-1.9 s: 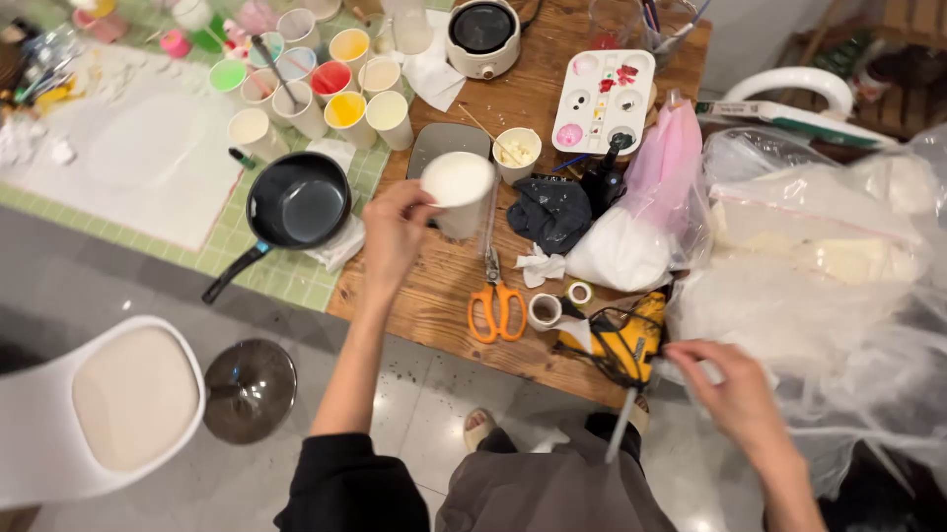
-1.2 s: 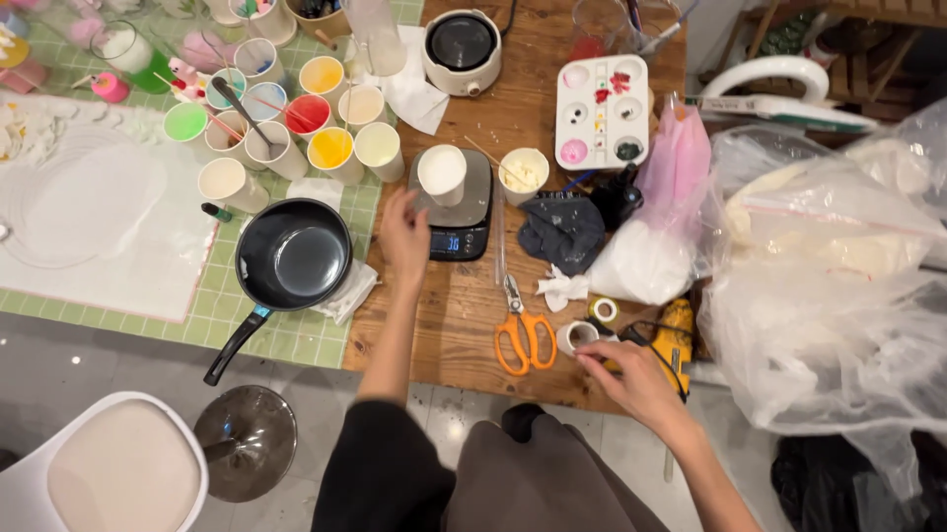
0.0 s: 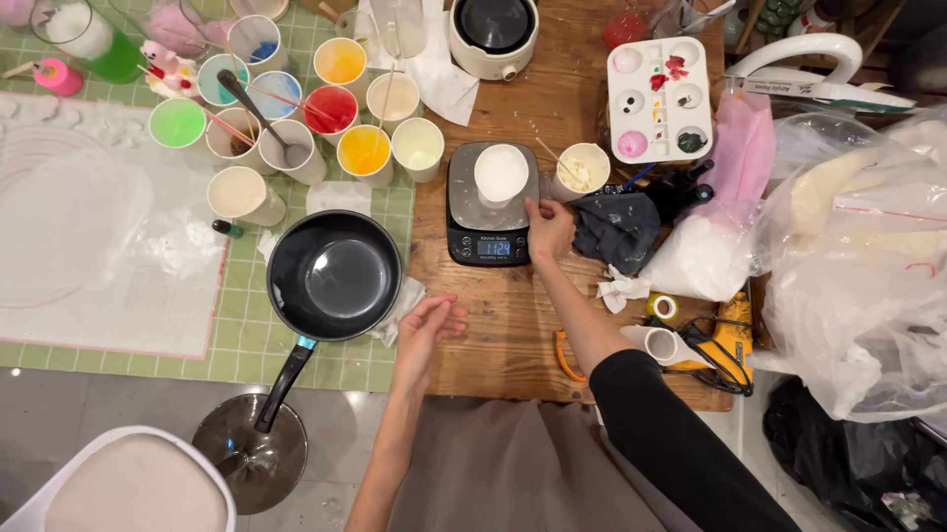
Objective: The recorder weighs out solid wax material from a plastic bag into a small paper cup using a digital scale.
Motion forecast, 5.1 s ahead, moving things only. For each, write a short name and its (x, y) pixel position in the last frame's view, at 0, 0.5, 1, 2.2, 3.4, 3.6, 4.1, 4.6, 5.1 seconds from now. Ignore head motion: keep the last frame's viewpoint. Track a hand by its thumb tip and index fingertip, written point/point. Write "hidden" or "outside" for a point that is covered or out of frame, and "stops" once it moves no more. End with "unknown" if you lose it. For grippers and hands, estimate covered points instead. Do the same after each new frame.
paper cup of white wax: (500, 176) (500, 176) (500, 176) (500, 176) (511, 187) (509, 188) (508, 183) (512, 190) (517, 185)
left hand: (445, 305)/(455, 298) (455, 303)/(465, 298) (452, 305)/(463, 299) (543, 306)/(550, 301) (498, 222)/(530, 159) (507, 211)/(513, 163) (547, 201)/(495, 148) (542, 202)/(499, 149) (550, 205)/(503, 143)
right hand: (526, 203)/(541, 207) (546, 203)/(550, 200) (530, 185)/(531, 178) (761, 304)/(753, 291) (821, 305)/(813, 292) (808, 295)/(799, 282) (803, 296)/(794, 283) (783, 299)/(774, 286) (784, 298)/(771, 286)

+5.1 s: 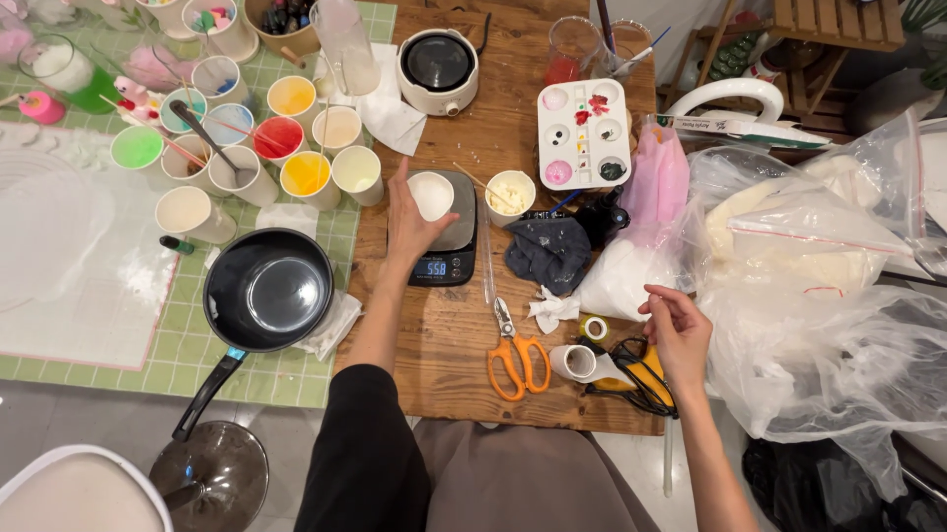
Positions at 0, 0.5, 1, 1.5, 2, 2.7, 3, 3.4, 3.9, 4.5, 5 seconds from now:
small clear zip bag with red seal: hidden hidden hidden hidden hidden hidden hidden (804, 276) (788, 279) (848, 249) (547, 272)
left hand: (453, 214)/(402, 154) (375, 231)/(374, 222) (366, 233)/(369, 227) (372, 232)/(376, 226) (378, 228)/(381, 222) (380, 236)/(382, 232) (393, 243)/(395, 239) (406, 252)/(407, 247) (427, 246)/(431, 241) (498, 245)/(497, 231) (534, 318)/(524, 275)
right hand: (653, 299)/(645, 288) (649, 297)/(643, 287) (617, 298)/(610, 290) (608, 301)/(600, 293) (617, 304)/(609, 295) (626, 304)/(619, 294) (726, 270)/(768, 233) (729, 291)/(833, 284) (790, 293)/(784, 300) outside (649, 258)/(631, 248)

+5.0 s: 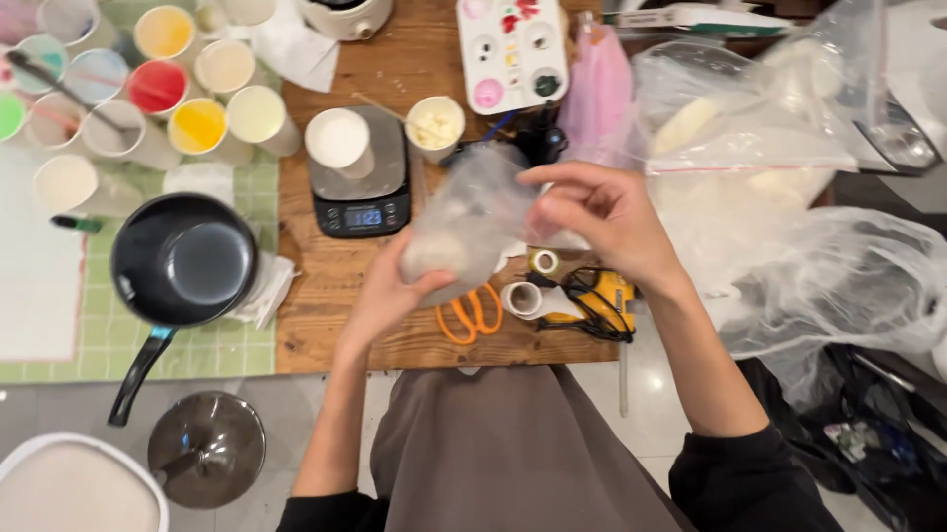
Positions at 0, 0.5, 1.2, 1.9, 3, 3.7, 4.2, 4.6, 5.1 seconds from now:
paper cup of white wax: (339, 142) (339, 142) (339, 142) (337, 133) (338, 139) (338, 137) (334, 135) (320, 129) (431, 140)
small clear zip bag with red seal: (466, 225) (372, 288) (367, 270) stops
thin plastic pouch of white wax: (441, 259) (339, 308) (340, 281) stops
left hand: (454, 276)/(442, 231) (334, 322)/(321, 295) (301, 264)/(300, 251) (363, 158)/(307, 106) (365, 171)/(299, 129) (357, 166)/(308, 115) (351, 161)/(306, 115) (341, 150)/(298, 114) (457, 181)/(418, 107)
right hand: (550, 202)/(534, 193) (438, 326)/(437, 319) (433, 316)/(443, 312) (512, 311)/(512, 301) (686, 259)/(678, 255) (482, 231)/(478, 226) (488, 237)/(485, 232) (526, 242)/(523, 237) (826, 302)/(814, 292)

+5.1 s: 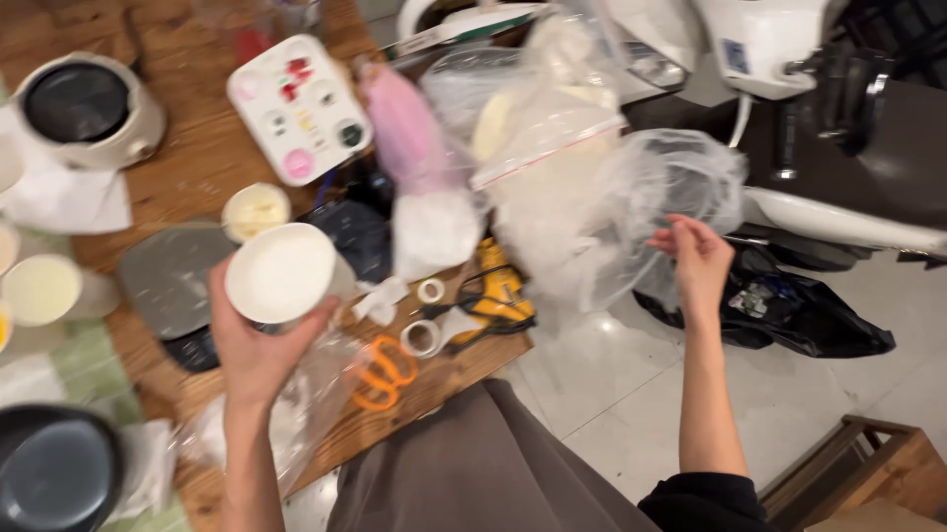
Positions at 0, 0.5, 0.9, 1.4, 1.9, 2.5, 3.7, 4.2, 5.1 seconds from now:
paper cup of white wax: (284, 273) (627, 201) (584, 190) hidden hidden (620, 179) (599, 196) (585, 206) (121, 314)
large translucent plastic bag of wax: (629, 222) (629, 222) (629, 222) (609, 192) (587, 198) (582, 206) (591, 187) (601, 176) (601, 176)
left hand: (330, 297)/(252, 254) (646, 235)/(614, 185) (577, 216)/(569, 165) (555, 199)/(561, 160) (571, 190)/(566, 184) (617, 194)/(608, 179) (607, 218)/(576, 186) (615, 235)/(574, 187) (155, 325)/(68, 323)
right hand: (688, 219)/(675, 214) (642, 211)/(642, 153) (678, 224)/(663, 185) (625, 180)/(680, 136) (637, 182)/(641, 158) (647, 187)/(642, 160) (659, 182)/(638, 160) (642, 207)/(638, 152) (339, 389)/(320, 347)

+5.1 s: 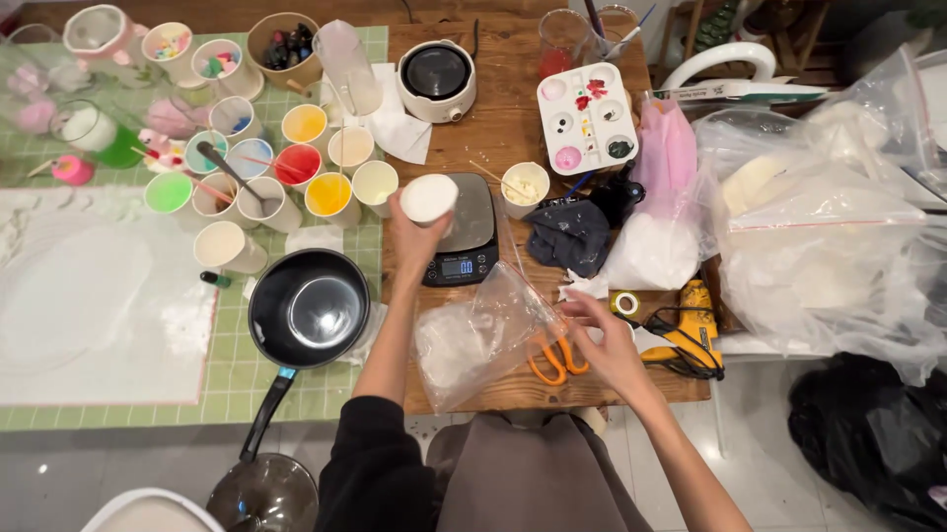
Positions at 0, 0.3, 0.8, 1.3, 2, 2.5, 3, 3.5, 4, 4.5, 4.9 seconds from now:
small clear zip bag with red seal: (481, 337) (481, 337) (481, 337) (481, 337) (481, 337) (481, 337) (481, 337) (481, 337) (482, 331) (484, 317) (498, 315)
thin plastic pouch of white wax: (454, 346) (454, 346) (454, 346) (454, 346) (454, 346) (454, 346) (454, 346) (454, 346) (460, 339) (475, 339) (501, 343)
left hand: (454, 216)/(409, 188) (440, 216)/(397, 188) (424, 233)/(374, 178) (435, 221)/(389, 162) (452, 214)/(410, 149) (440, 219)/(396, 159) (395, 229)/(376, 201) (384, 235)/(368, 209) (434, 325)/(428, 289) (452, 352)/(452, 334) (408, 304)/(391, 264)
right hand: (571, 326)/(573, 287) (497, 254)/(495, 244) (457, 199)/(455, 194) (506, 225)/(510, 222) (496, 237)/(501, 229) (507, 229)/(510, 229) (513, 227)/(515, 226) (446, 182)/(440, 174) (524, 370)/(519, 373) (491, 377)/(503, 345) (495, 384)/(494, 379)

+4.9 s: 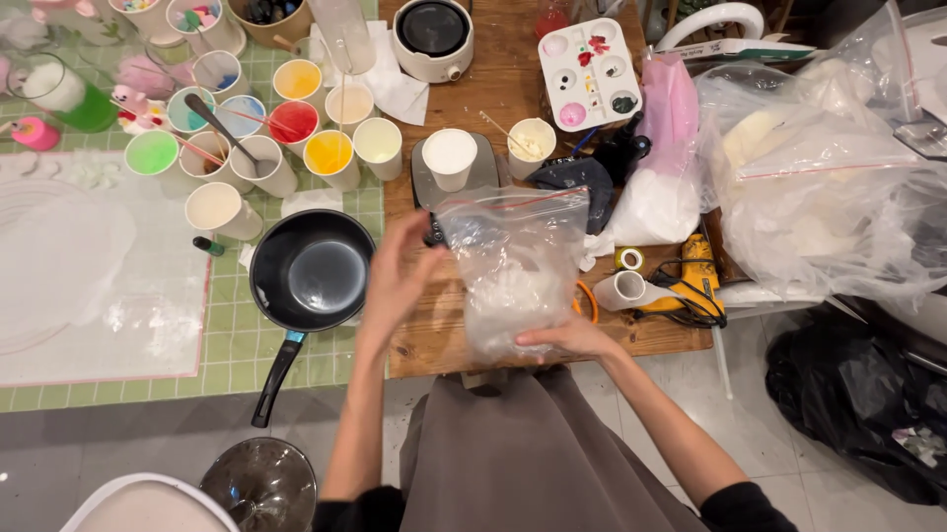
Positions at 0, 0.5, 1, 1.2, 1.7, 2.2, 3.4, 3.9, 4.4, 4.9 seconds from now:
small clear zip bag with red seal: (515, 273) (500, 281) (496, 276) (512, 264) (497, 305) (509, 250) (444, 266) stops
thin plastic pouch of white wax: (515, 303) (521, 305) (511, 294) (508, 281) (490, 181) (499, 286) (473, 282) (474, 282) (474, 270) (476, 270)
left hand: (447, 252)/(427, 213) (443, 232)/(462, 239) (456, 272)/(458, 280) (449, 232)/(450, 238) (400, 159)/(414, 191) (471, 279)/(464, 297) (456, 274)/(453, 272) (449, 274)/(449, 246) (426, 248)/(426, 247) (413, 281)/(413, 260)
right hand: (520, 337)/(516, 334) (550, 333)/(541, 312) (536, 317)/(525, 301) (531, 325)/(530, 321) (525, 346)/(529, 324) (525, 326)/(531, 331) (494, 276)/(499, 271) (500, 273)/(504, 264) (529, 255)/(529, 256) (544, 261)/(538, 249)

